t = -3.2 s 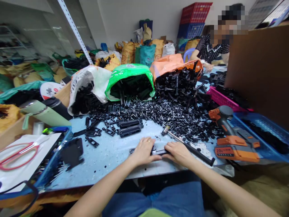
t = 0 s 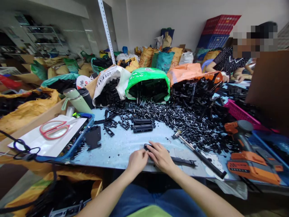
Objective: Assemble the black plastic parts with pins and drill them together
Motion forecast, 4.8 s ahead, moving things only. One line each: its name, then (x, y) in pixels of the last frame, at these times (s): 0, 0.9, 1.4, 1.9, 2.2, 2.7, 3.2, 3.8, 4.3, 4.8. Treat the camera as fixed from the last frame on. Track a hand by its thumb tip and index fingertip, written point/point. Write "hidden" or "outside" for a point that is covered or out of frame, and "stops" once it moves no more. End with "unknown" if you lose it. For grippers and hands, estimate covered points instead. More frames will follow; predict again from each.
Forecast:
long black plastic base bar: (156, 149) (161, 153) (165, 179) (146, 138) (143, 134) stops
forked black plastic arm: (182, 161) (171, 159) (175, 168) hidden hidden hidden hidden hidden hidden hidden
long black plastic base bar: hidden hidden hidden hidden hidden (156, 141) (161, 144) (165, 139) (166, 139) (167, 144)
short black plastic link: hidden hidden hidden hidden hidden (115, 118) (151, 136) (157, 139) (161, 138) (164, 137)
left hand: (148, 150)/(148, 152) (163, 159)/(163, 148) (154, 165)/(160, 172) (149, 141)/(150, 134) (128, 117)/(125, 113) (119, 117)/(116, 115) (152, 138)/(154, 133) (159, 140)/(161, 136) (160, 142)/(162, 133) (162, 139)/(164, 130)
right hand: (150, 153)/(148, 147) (167, 161)/(173, 156) (178, 166)/(168, 167) (148, 107)/(146, 105) (143, 102)/(140, 102) (164, 143)/(163, 140) (159, 138)/(156, 133) (166, 143)/(161, 135) (167, 143)/(165, 132) (165, 145)/(168, 132)

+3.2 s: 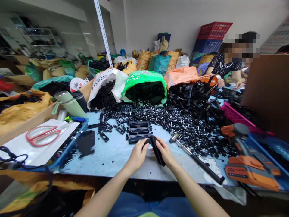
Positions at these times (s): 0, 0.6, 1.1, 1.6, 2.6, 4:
long black plastic base bar: (157, 151) (161, 145) (162, 145) (163, 151) (150, 156) (152, 155)
short black plastic link: (147, 142) (152, 145) (156, 144) (159, 143) (151, 170) hidden
forked black plastic arm: hidden hidden hidden hidden (186, 136) (176, 160)
left hand: (147, 144)/(150, 139) (155, 147)/(157, 142) (155, 148)/(158, 139) (157, 145)/(160, 136) (156, 160)/(160, 154) (170, 159)/(165, 148)
right hand: (155, 144)/(152, 138) (162, 150)/(157, 140) (163, 150)/(161, 138) (161, 152)/(164, 138) (182, 146)/(181, 143) (170, 167)/(175, 163)

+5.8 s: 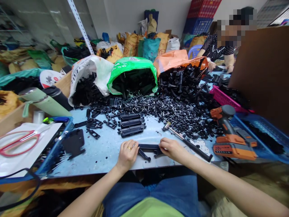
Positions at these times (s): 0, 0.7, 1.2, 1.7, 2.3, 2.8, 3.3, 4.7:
long black plastic base bar: (149, 147) (148, 148) (150, 150) (156, 198) (129, 138) (126, 140) stops
short black plastic link: (144, 156) (155, 151) hidden hidden hidden hidden hidden hidden
forked black plastic arm: (162, 154) (165, 153) (165, 159) hidden hidden hidden hidden hidden
long black plastic base bar: hidden hidden hidden hidden hidden hidden (151, 131) (151, 138)
short black plastic link: hidden hidden hidden hidden hidden hidden (100, 117) (146, 137)
left hand: (139, 148)/(142, 143) (159, 157)/(157, 145) (158, 157)/(156, 144) (137, 186)/(153, 191) (137, 146)/(137, 136) (117, 101)/(114, 100) (107, 113)/(103, 115) (146, 141)/(148, 132)
right hand: (162, 146)/(159, 147) (165, 155)/(159, 145) (165, 155)/(161, 146) (165, 181)/(154, 180) (147, 99)/(146, 98) (145, 90)/(145, 90) (152, 133)/(148, 128) (152, 144)/(151, 129)

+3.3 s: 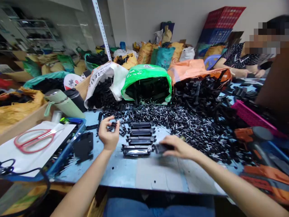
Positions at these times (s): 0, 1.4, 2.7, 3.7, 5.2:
long black plastic base bar: (164, 148) (168, 159) (162, 170) (156, 168) (163, 167)
short black plastic link: (113, 125) (161, 156) (155, 187) hidden (154, 177)
forked black plastic arm: hidden hidden (196, 120) (176, 185) (186, 179)
left hand: (121, 122)/(116, 123) (161, 162)/(165, 151) (161, 159)/(158, 146) (176, 179)/(172, 166) (161, 140)/(163, 138)
right hand: (166, 150)/(161, 143) (168, 166)/(168, 149) (203, 130)/(200, 127) (184, 191)/(186, 184) (188, 136)/(185, 134)

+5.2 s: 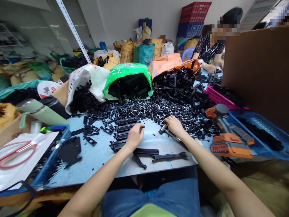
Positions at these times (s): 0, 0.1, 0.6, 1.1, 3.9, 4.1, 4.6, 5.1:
orange and grey cordless drill: (225, 131) (225, 131) (225, 131) (225, 131) hidden (129, 108) (118, 110) (119, 119)
long black plastic base bar: (147, 151) (147, 151) (146, 151) (145, 152) (109, 162) stops
left hand: (143, 129)/(145, 127) (135, 137)/(136, 134) (132, 151)/(137, 147) (131, 154)/(137, 149) (143, 128)/(134, 120) (143, 128)/(134, 120) (143, 129)/(133, 120) (141, 140)/(132, 130)
right hand: (168, 122)/(166, 121) (167, 122)/(165, 121) (159, 147)/(159, 148) (160, 157)/(156, 151) unknown

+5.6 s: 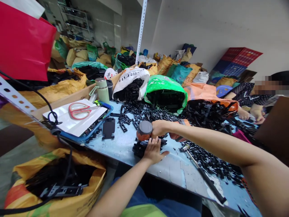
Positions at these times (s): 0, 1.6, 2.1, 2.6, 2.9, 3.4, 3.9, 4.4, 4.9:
orange and grey cordless drill: (161, 130) (185, 123) (188, 133) (186, 139) (184, 145) (187, 156) (229, 176) (266, 188) hidden
left hand: (169, 154)/(161, 140) (159, 132)/(158, 125) (163, 137)/(160, 130) (163, 160)/(158, 141) (159, 164)/(156, 145) (159, 164)/(156, 144) stops
right hand: (155, 138)/(157, 137) (176, 127)/(176, 126) (179, 136)/(180, 137) unknown

